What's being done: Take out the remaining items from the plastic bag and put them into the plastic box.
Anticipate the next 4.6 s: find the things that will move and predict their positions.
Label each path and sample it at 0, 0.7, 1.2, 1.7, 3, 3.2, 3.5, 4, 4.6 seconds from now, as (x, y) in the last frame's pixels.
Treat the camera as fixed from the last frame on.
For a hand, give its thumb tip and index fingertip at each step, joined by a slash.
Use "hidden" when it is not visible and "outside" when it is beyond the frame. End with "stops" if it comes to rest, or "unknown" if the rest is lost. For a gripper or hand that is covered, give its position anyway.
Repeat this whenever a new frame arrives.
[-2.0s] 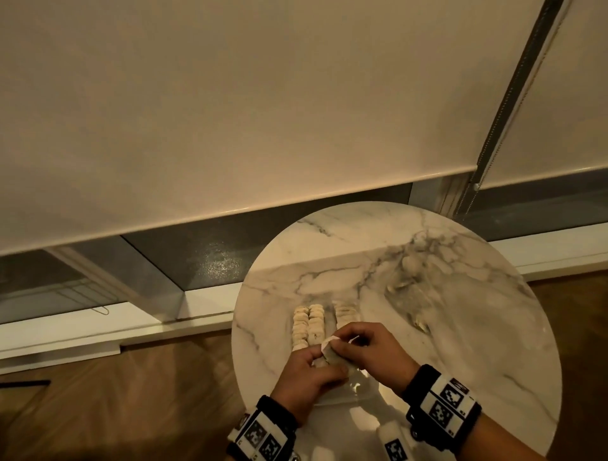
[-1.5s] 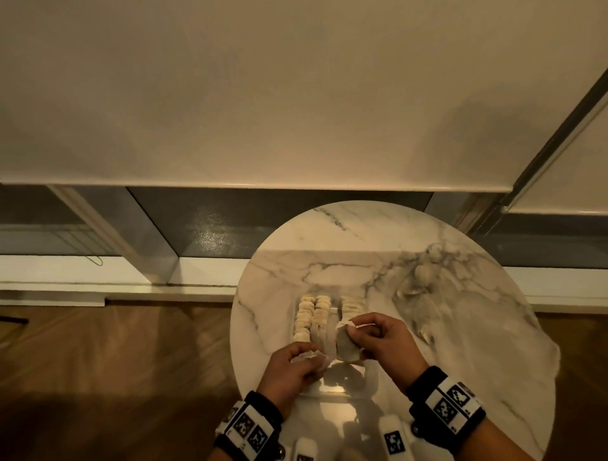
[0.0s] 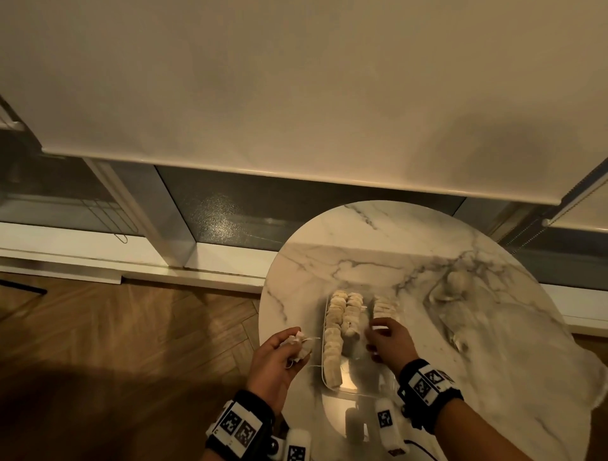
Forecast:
white tea bag: (297, 346) (326, 335) (319, 323) (348, 335) (387, 339) (387, 345) (391, 362) (387, 359) (386, 361)
white tea bag: hidden hidden hidden hidden hidden (363, 349) (348, 338) (336, 333) (337, 343)
left hand: (300, 344)/(301, 330) (331, 331)/(335, 319) (319, 321)/(322, 311) (347, 325)/(360, 323) (380, 346)/(382, 345) (372, 344)/(372, 345) (350, 334)/(353, 334) (338, 330)/(341, 328) (340, 328)/(346, 329)
right hand: (367, 329)/(368, 323) (344, 341)/(347, 343) (360, 344)/(362, 343) (354, 326)/(355, 326) (382, 340)/(382, 323) (390, 342)/(392, 339) (395, 356)/(392, 354) (400, 349)/(396, 350) (390, 333)/(389, 317)

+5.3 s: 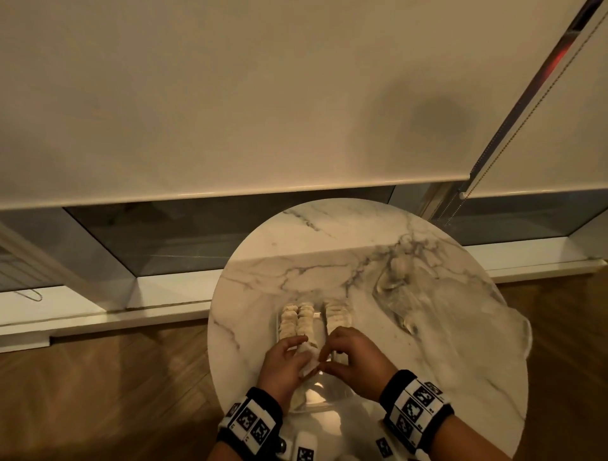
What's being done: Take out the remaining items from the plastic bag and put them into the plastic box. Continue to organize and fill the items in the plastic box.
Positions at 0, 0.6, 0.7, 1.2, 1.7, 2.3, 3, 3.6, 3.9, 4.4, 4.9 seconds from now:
clear plastic bag: (451, 312) (451, 312) (451, 312) (451, 312) (451, 312) (451, 312) (451, 312) (451, 312) (451, 312) (446, 332) (437, 319)
white tea bag: (310, 358) (336, 388) (340, 386) (346, 371) (345, 374) (341, 377) (337, 381) (348, 376) (348, 376) hidden hidden
left hand: (310, 355)/(309, 339) (289, 376)/(277, 345) (290, 378)/(280, 349) (289, 376)/(283, 351) (294, 361)/(289, 340) (340, 371)/(336, 355) (331, 382)/(325, 383) (339, 398)/(321, 395) (350, 395)/(338, 387) (513, 397)/(504, 386) (516, 364)/(504, 343)
right hand: (318, 367)/(318, 362) (345, 387)/(341, 384) (348, 381)/(343, 380) (358, 354)/(351, 353) (354, 359)/(345, 347) (342, 386)/(337, 380) (342, 384)/(340, 383) (355, 361)/(347, 351) (404, 360)/(392, 352) (513, 382)/(512, 390) (515, 366)/(486, 343)

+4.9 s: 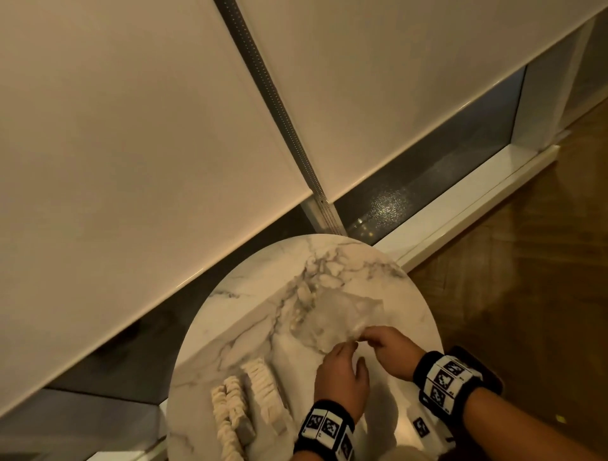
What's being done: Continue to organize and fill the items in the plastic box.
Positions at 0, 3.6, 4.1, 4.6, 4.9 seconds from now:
clear plastic bag: (344, 328) (355, 327) (401, 350) (395, 336) (338, 333)
bunch of white tea bags: (308, 308) hidden (333, 337) (326, 324) (347, 313)
left hand: (363, 355)/(359, 336) (368, 350)/(383, 297) (303, 344)/(299, 333) (322, 345)/(319, 340) (283, 322)/(287, 321)

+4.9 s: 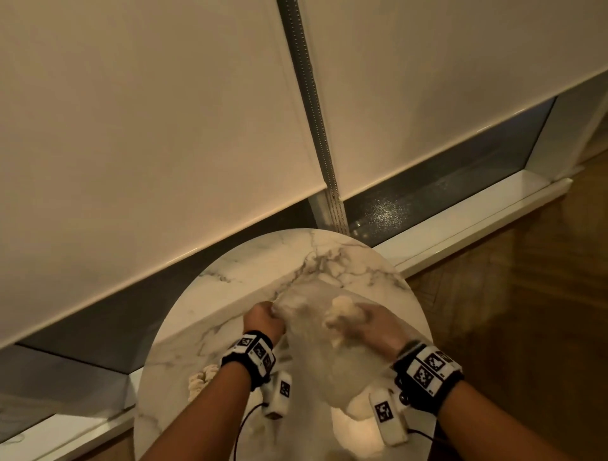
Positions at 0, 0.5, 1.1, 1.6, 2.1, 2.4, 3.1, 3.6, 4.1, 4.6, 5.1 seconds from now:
clear plastic bag: (333, 337) (325, 317) (332, 310) stops
bunch of white tea bags: (344, 318) (359, 348) (320, 355) (281, 389) (263, 402) (237, 414) (166, 445) outside outside outside outside
white tea bag: hidden hidden hidden hidden hidden (247, 383) (204, 394) (198, 404) (202, 413) (211, 427) (217, 427)
left hand: (278, 319)/(282, 318) (301, 321)/(299, 295) (293, 335)/(351, 344) (270, 365)/(302, 362) (262, 378)/(282, 376) (228, 389)/(257, 378) (161, 418)/(173, 411) unknown
right hand: (333, 323)/(338, 317) (356, 357)/(355, 350) (319, 364)/(315, 350) (283, 406)/(277, 375) (261, 422)/(255, 383) (243, 401)/(237, 373) (202, 397)/(202, 403) (191, 403)/(192, 400) (200, 411)/(200, 398) (207, 425)/(214, 424) (219, 417)/(218, 415)

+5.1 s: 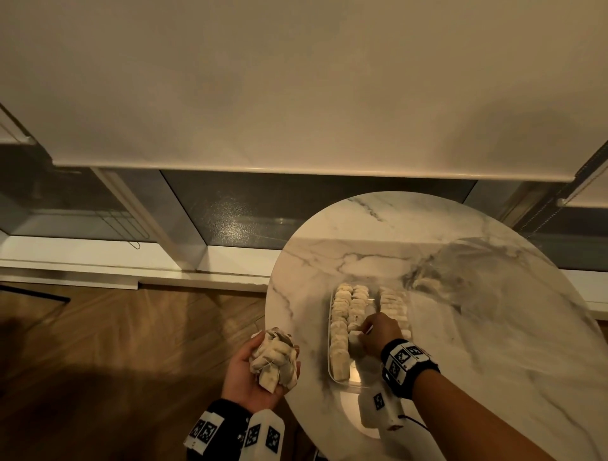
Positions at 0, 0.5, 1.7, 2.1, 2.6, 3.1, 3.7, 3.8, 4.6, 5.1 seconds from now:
bunch of white tea bags: (275, 358) (276, 358) (318, 337) (326, 343) (313, 349) (296, 354) (278, 355) (276, 353) (289, 337) (287, 335)
white tea bag: hidden hidden (350, 368) (370, 336) (381, 340) (370, 362) (357, 343) (356, 342) (358, 348) (358, 353)
left hand: (269, 336)/(281, 339) (274, 333)/(282, 338) (308, 312)/(329, 313) (319, 319)/(340, 326) (309, 326)/(329, 330) (289, 331)/(307, 336) (270, 333)/(288, 334) (268, 332)/(288, 333) (283, 315)/(300, 316) (283, 314)/(298, 315)
right hand: (362, 335)/(361, 334) (364, 335)/(367, 329) (350, 349)/(354, 355) (378, 333)/(381, 335) (387, 339)/(389, 337) (372, 356)/(368, 352) (365, 339)/(360, 337) (363, 335)/(359, 333) (358, 348)/(363, 334) (363, 366)/(360, 360)

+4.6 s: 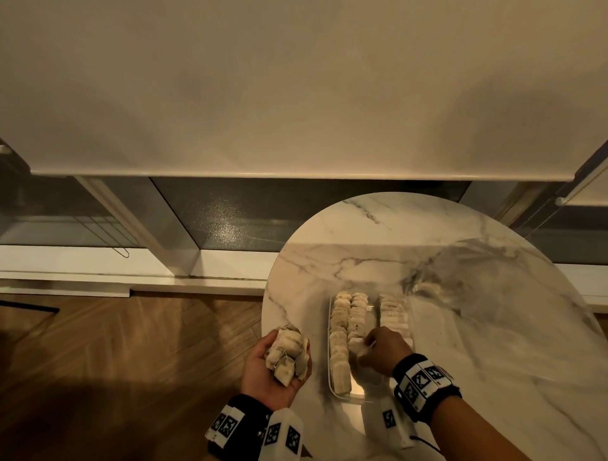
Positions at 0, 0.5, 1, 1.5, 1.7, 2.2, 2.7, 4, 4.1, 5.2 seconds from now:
bunch of white tea bags: (287, 355) (286, 353) (283, 353) (288, 352) (293, 351) (310, 350) (314, 350) (332, 368) (334, 365) (296, 365)
white tea bag: hidden hidden hidden hidden hidden (317, 336) (326, 334) (345, 336) (353, 331) (386, 331)
left hand: (280, 331)/(299, 332) (280, 330)/(296, 331) (276, 330)/(293, 332) (282, 330)/(299, 332) (286, 329)/(302, 330) (310, 324)/(327, 324) (312, 324)/(334, 325) (340, 345)/(357, 351) (345, 352)/(360, 351) (301, 354)/(309, 348)
right hand: (359, 359)/(364, 344) (365, 378)/(362, 372) (360, 349)/(356, 348) (373, 337)/(365, 331) (378, 336)/(371, 329) (318, 348)/(326, 337) (329, 334)/(338, 337) (357, 349)/(333, 304) (364, 345)/(338, 298) (382, 327)/(387, 330)

